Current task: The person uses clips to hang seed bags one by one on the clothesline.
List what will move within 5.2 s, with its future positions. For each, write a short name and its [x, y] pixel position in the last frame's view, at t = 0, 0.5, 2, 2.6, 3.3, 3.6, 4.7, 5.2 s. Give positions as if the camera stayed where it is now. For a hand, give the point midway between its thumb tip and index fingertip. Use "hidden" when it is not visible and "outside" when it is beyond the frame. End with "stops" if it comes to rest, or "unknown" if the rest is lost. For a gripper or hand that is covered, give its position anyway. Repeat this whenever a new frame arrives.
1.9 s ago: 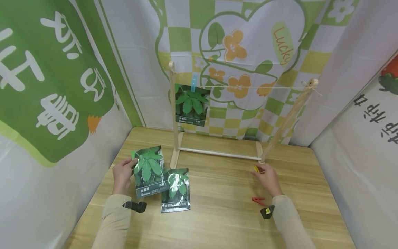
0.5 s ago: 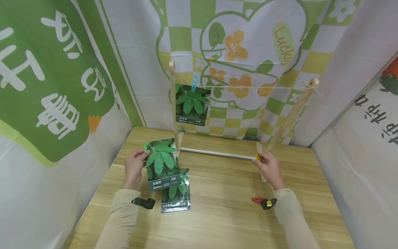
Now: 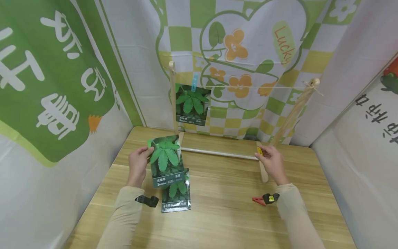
green seed bag: [167, 161] [169, 158] [175, 140] [179, 135] [186, 130] [190, 129] [206, 125] [212, 122]
yellow clip: [259, 151] [262, 145] [265, 126] [265, 116] [262, 105] [259, 101] [250, 88] [245, 82]
left hand: [148, 146] [151, 143] [156, 124] [160, 119] [167, 116] [171, 114] [188, 110] [194, 107]
right hand: [250, 149] [252, 143] [256, 126] [254, 115] [253, 105] [251, 102] [244, 88] [241, 80]

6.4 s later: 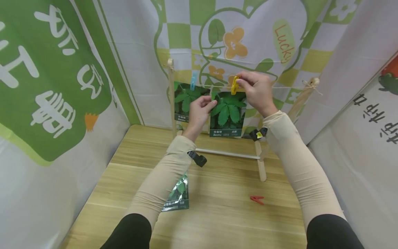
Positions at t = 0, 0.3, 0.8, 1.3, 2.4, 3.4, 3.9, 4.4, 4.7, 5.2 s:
left hand: [210, 100] [210, 100] [207, 99] [205, 99] [200, 99] [193, 111] [189, 118] [186, 126] [183, 129] [179, 134]
right hand: [229, 79] [227, 83] [226, 84] [226, 85] [232, 91] [242, 114] [243, 124] [244, 135] [246, 140] [248, 149]

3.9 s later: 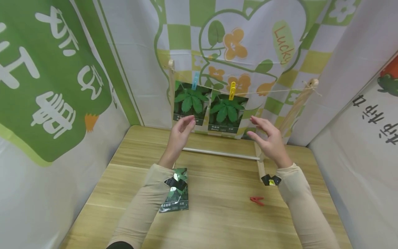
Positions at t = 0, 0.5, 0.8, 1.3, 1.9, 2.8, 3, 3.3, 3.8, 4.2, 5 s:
left hand: [189, 119] [186, 126] [183, 130] [179, 135] [176, 142] [175, 150] [176, 151] [174, 152] [172, 154] [170, 157] [169, 165]
right hand: [243, 125] [243, 135] [245, 141] [247, 150] [249, 159] [249, 168] [249, 170] [249, 172] [250, 177] [251, 180] [251, 188]

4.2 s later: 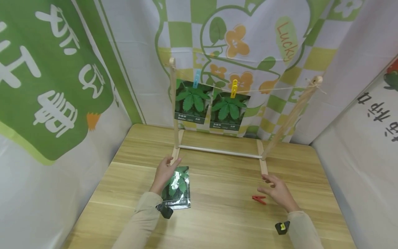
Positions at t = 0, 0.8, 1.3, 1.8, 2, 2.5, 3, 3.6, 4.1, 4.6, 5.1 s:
left hand: [172, 156] [171, 164] [170, 168] [168, 171] [165, 172] [167, 174] [171, 176] [166, 175] stops
right hand: [253, 179] [253, 187] [255, 193] [256, 199] [256, 200] [256, 200] [256, 200] [256, 198] [256, 193] [256, 191] [256, 189]

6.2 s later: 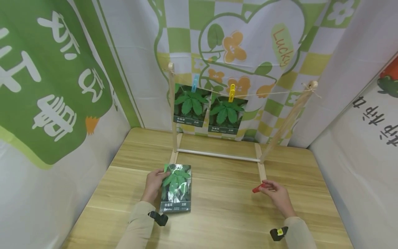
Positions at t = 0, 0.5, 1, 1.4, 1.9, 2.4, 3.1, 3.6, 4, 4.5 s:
green seed bag: [177, 188] [178, 185] [180, 178] [181, 172] [183, 166] [190, 156] [197, 147] [203, 142] [211, 142] [224, 140]
red clip: [259, 188] [261, 183] [264, 175] [268, 166] [270, 155] [274, 142] [277, 126] [279, 118] [282, 110] [283, 101]
left hand: [164, 170] [165, 167] [165, 161] [166, 157] [168, 151] [173, 141] [180, 132] [187, 128] [195, 126] [207, 126]
right hand: [254, 182] [256, 178] [260, 171] [263, 162] [264, 152] [267, 138] [271, 124] [272, 116] [274, 109] [275, 100]

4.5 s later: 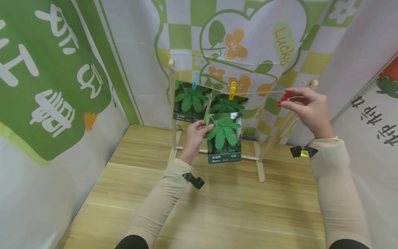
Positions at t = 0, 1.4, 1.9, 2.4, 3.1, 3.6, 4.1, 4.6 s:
green seed bag: [224, 138] [255, 129] [262, 125] [267, 122] [267, 118] [265, 115] stops
red clip: [284, 100] [280, 85] [276, 86] [275, 91] stops
left hand: [207, 124] [238, 114] [245, 111] [252, 108] [248, 107] [243, 111] [237, 111] [231, 111]
right hand: [276, 99] [273, 84] [271, 80] [270, 85] [269, 90] [268, 91] [269, 90] [271, 97]

